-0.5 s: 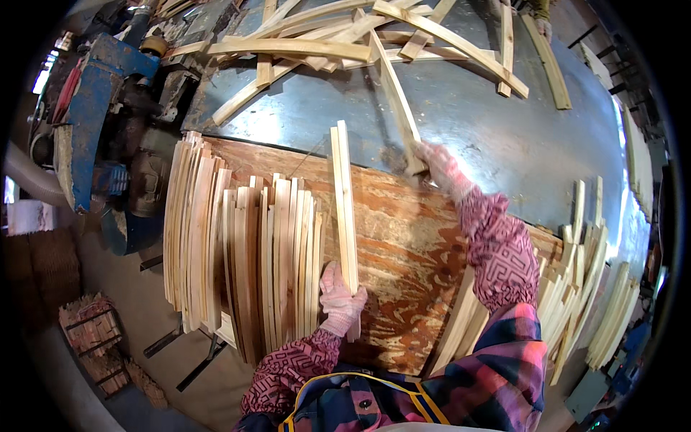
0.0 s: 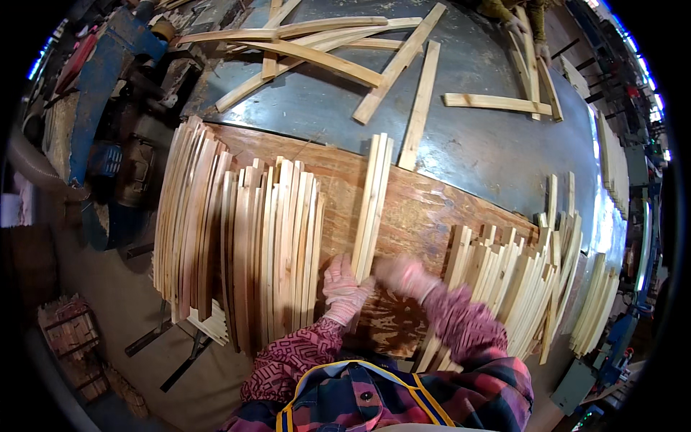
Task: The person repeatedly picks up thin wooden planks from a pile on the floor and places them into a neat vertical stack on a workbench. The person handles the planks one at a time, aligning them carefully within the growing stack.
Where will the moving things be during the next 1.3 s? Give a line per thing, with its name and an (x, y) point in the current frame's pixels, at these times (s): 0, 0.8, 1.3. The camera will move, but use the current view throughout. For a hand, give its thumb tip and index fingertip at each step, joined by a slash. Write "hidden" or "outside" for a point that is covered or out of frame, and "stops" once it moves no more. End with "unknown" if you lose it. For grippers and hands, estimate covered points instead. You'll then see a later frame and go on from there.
bundle of thin wooden planks: (367, 221) (354, 222) (341, 213)
thin curved wooden plank: (313, 55) (400, 130) (352, 208)
left hand: (375, 280)/(344, 254) (367, 271)/(340, 248) (365, 267)/(327, 240)
right hand: (382, 277)/(383, 269) (446, 197)/(432, 200) (393, 154)/(408, 143)

